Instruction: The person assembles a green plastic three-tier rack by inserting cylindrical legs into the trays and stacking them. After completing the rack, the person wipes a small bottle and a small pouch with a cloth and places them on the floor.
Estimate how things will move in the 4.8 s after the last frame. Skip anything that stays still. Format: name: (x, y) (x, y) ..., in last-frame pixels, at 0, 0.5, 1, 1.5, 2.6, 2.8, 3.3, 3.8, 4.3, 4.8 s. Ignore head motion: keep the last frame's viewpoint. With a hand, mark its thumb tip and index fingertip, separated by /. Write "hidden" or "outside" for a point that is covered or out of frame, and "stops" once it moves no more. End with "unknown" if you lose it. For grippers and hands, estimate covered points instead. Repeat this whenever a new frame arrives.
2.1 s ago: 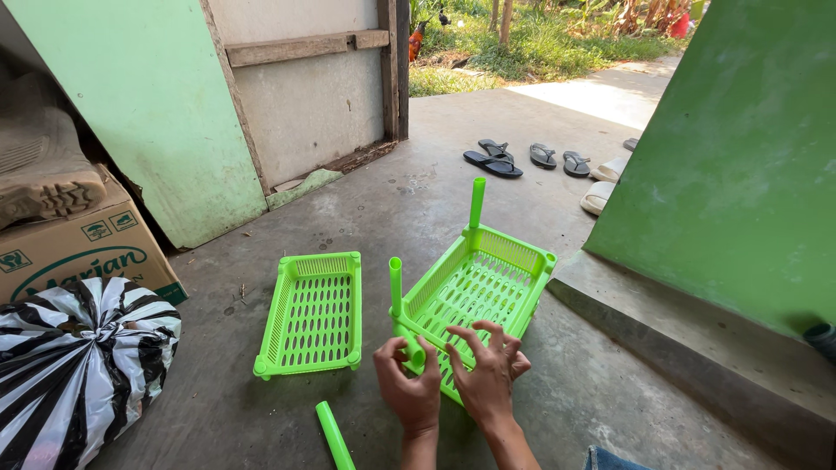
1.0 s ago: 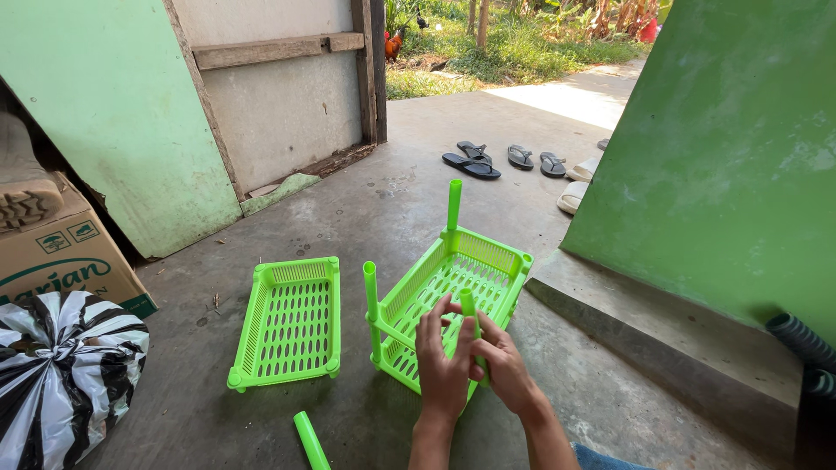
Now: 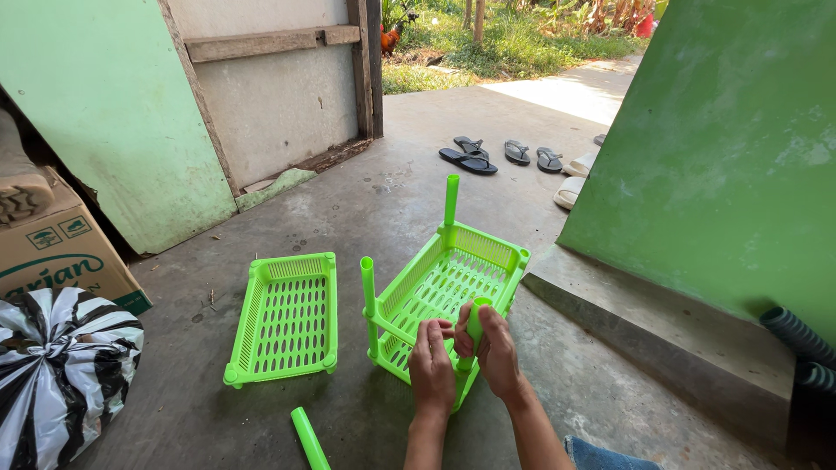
green cylindrical leg: (474, 329) (474, 333) (479, 333) (475, 340) (363, 280) (353, 271) (340, 280) stops
green cylindrical leg: (310, 440) (310, 440) (310, 440) (310, 440) (310, 440) (310, 440) (310, 440) (302, 433) (353, 387) (339, 413)
left hand: (433, 322)/(449, 328) (467, 306)/(483, 316) (470, 312)/(481, 325) (484, 337)/(474, 322) (350, 275)/(368, 277) (369, 277)/(342, 264) (400, 340)/(363, 319) (325, 450)/(298, 432) (355, 389)/(351, 383) (330, 415)/(321, 397)
right hand: (488, 305)/(462, 319) (487, 317)/(460, 317) (490, 319)/(463, 331) (512, 309)/(484, 320) (540, 305)/(543, 289) (531, 314)/(540, 299) (506, 330)/(522, 305) (345, 398)/(341, 393) (358, 380)/(350, 390) (398, 384)/(393, 367)

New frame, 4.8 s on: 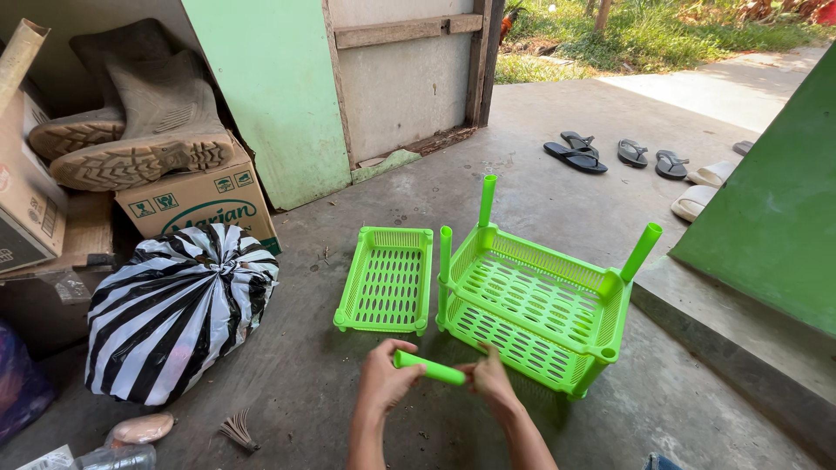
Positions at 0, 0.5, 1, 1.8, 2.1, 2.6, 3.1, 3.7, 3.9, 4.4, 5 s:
green cylindrical leg: (430, 368) (425, 341) (475, 333) (513, 334) (483, 324) (632, 304) (639, 317) (636, 325) (631, 326) (634, 332) (609, 338)
left hand: (420, 368)/(414, 352) (415, 318)/(413, 321) (494, 323)/(477, 309) (504, 304)/(523, 306) (479, 280)/(494, 305) (595, 288)/(606, 283) (599, 310)/(617, 315) (643, 295)/(653, 292) (638, 298)/(655, 301) (638, 304)/(644, 300) (423, 321)/(410, 325)
right hand: (479, 361)/(475, 345) (455, 362)/(451, 366) (511, 330)/(477, 324) (523, 328)/(510, 350) (523, 348)/(511, 359) (673, 284)/(626, 282) (680, 298)/(636, 301) (647, 304)/(617, 317) (646, 314)/(620, 315) (649, 317)/(620, 320) (544, 296)/(542, 290)

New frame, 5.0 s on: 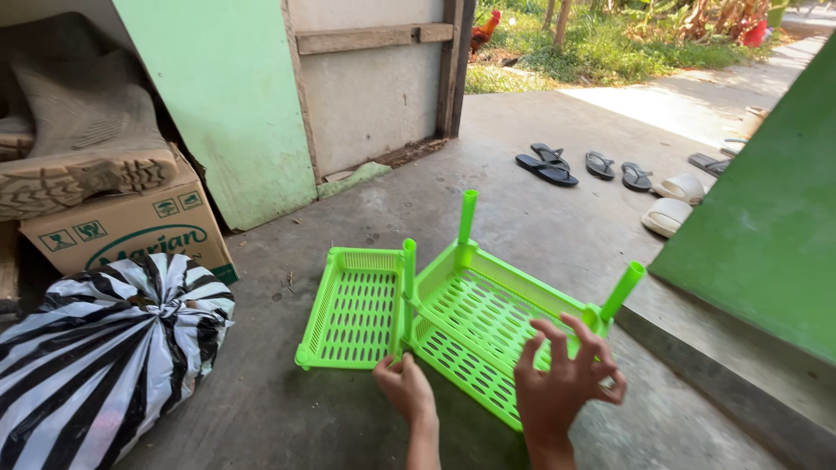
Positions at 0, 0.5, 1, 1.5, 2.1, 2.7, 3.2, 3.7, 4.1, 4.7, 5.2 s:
green plastic rack base with two trays: (496, 332) (496, 332) (496, 332) (496, 332) (496, 332) (491, 344) (522, 377) stops
green plastic tray: (357, 309) (354, 306) (290, 259) (426, 158) (539, 223) (552, 228) (545, 252) (558, 281) (563, 282) (546, 279) (547, 286)
green cylindrical leg: (409, 269) (409, 269) (409, 269) (408, 266) (407, 260) (405, 255) (436, 358) stops
left hand: (403, 355)/(390, 359) (365, 352)/(367, 367) (323, 339)/(327, 336) (394, 297)/(389, 286) (434, 274)/(429, 271) (397, 259)/(396, 244) (411, 284)/(426, 282) (437, 249)/(434, 225) (447, 247)/(439, 221) (435, 242)/(432, 221) (443, 248)/(436, 217)
right hand: (541, 336)/(539, 330) (407, 374)/(407, 347) (392, 329)/(391, 313) (519, 265)/(490, 242) (643, 272)/(663, 263) (626, 274)/(676, 271) (629, 288)/(667, 289) (662, 312)/(656, 301) (667, 312)/(664, 302) (648, 308)/(662, 314) (667, 298)/(728, 298)

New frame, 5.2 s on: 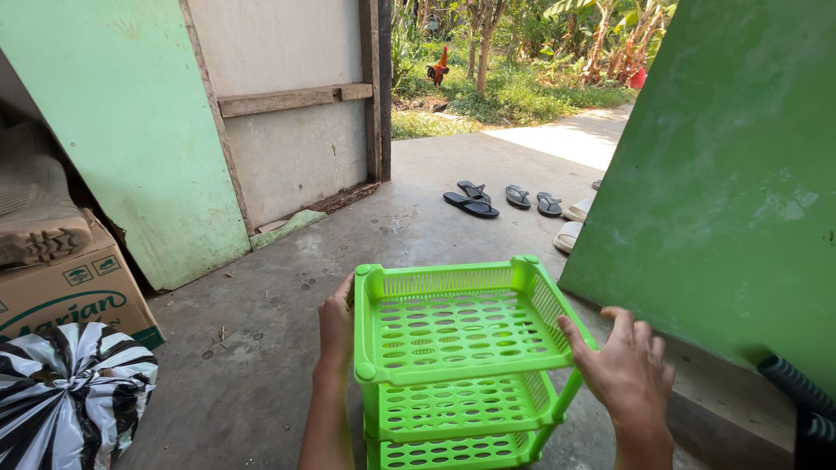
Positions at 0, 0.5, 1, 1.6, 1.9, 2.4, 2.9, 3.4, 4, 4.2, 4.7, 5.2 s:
green plastic rack base with two trays: (457, 414) (457, 414) (457, 414) (457, 414) (457, 414) (453, 413) (477, 427) (424, 395) (424, 376) (423, 377) (429, 388) (447, 404)
green plastic tray: (464, 324) (464, 323) (467, 326) (464, 327) (464, 327) (462, 320) (461, 313) (441, 312) (437, 300) (435, 301) (429, 307) (462, 315)
green cylindrical leg: (371, 409) (371, 409) (371, 409) (371, 409) (371, 409) (352, 386) (328, 370) (335, 337) (334, 311) (332, 311) (326, 341) (354, 370)
green cylindrical leg: (568, 392) (568, 392) (568, 392) (568, 392) (568, 392) (575, 411) (572, 403) (515, 423) hidden hidden hidden (552, 398)
left hand: (368, 297)/(359, 267) (363, 293)/(357, 270) (366, 297)/(347, 265) (350, 299)/(357, 275) (465, 318)/(447, 302) (590, 380)/(541, 365) (535, 365)/(491, 350) (514, 397)/(485, 369) (494, 362)/(489, 361) (491, 364)/(488, 362) (498, 361)/(492, 347) (335, 365)/(336, 366)
right hand: (562, 323)/(610, 316) (396, 286)/(376, 257) (396, 292)/(364, 263) (426, 286)/(413, 246) (547, 268)/(537, 251) (537, 305)/(528, 288) (545, 269)/(516, 270) (536, 280)/(524, 270) (537, 285)/(524, 277) (535, 287)/(527, 274) (520, 290)/(522, 277) (432, 357)/(430, 337)

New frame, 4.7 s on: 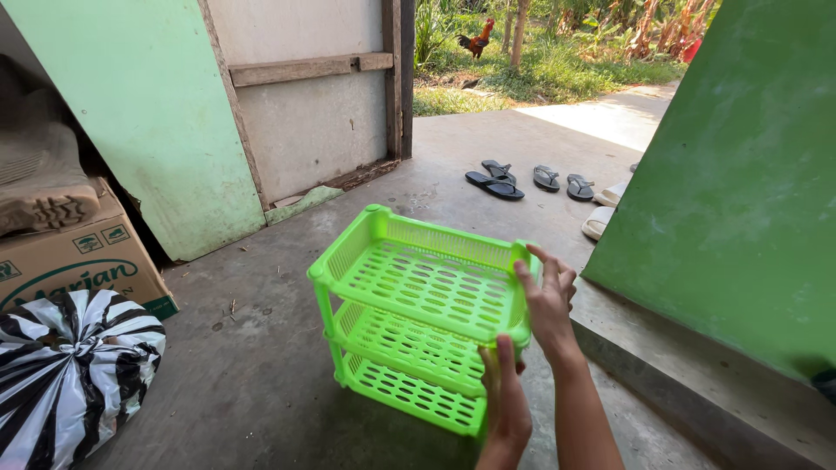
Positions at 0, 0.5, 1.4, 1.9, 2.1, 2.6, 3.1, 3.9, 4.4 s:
green plastic rack base with two trays: (421, 359) (430, 374) (421, 369) (438, 364) (448, 373) stops
green plastic tray: (425, 277) (449, 283) (445, 281) (443, 279) (452, 287) stops
green cylindrical leg: (325, 309) (349, 344) stops
green cylindrical leg: hidden (542, 374) (527, 363) (542, 341) (544, 343) (547, 347) stops
small dark bottle with black cap: hidden hidden hidden hidden outside outside outside (516, 469) (452, 462)
left hand: (495, 335)/(493, 322) (324, 330)/(329, 332) (329, 284)/(318, 301) (341, 305)/(341, 310) (360, 323)/(337, 311) (538, 435)/(525, 400) outside outside outside/(451, 455)
right hand: (524, 263)/(529, 250) (416, 325)/(416, 304) (404, 309)/(412, 313) (421, 314)/(427, 301) (438, 323)/(443, 313) (525, 349)/(518, 334) outside (578, 455)/(576, 412) outside/(501, 454)

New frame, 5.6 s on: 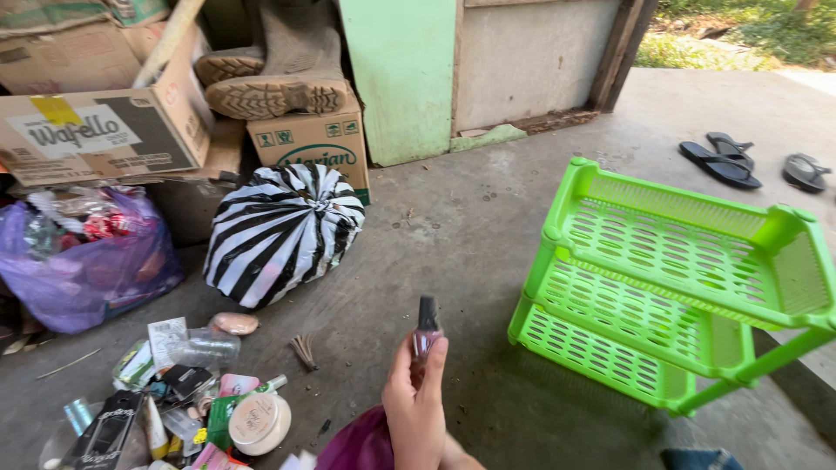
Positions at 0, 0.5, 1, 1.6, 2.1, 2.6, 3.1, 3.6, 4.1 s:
small dark bottle with black cap: (426, 334) (455, 348) (479, 360) (447, 331) (483, 334) (464, 342) (460, 357) (452, 340) (467, 350)
purple cloth: (359, 444) (506, 382) (508, 403) (484, 400) (485, 376) (477, 400) (477, 410) (464, 399) (479, 423)
left hand: (439, 344)/(432, 337) (483, 367)/(475, 369) (479, 380)/(464, 353) (456, 340)/(433, 326) (463, 338)/(480, 348) (464, 339)/(454, 331) (449, 331)/(460, 328) (446, 325)/(449, 313) (481, 353)/(478, 335)
right hand: (427, 401)/(405, 406) (524, 351)/(505, 341) (506, 317)/(491, 342) (461, 344)/(447, 349) (482, 321)/(456, 326) (452, 368)/(460, 345) (451, 387)/(454, 385) (462, 339)/(456, 322) (481, 330)/(457, 343)

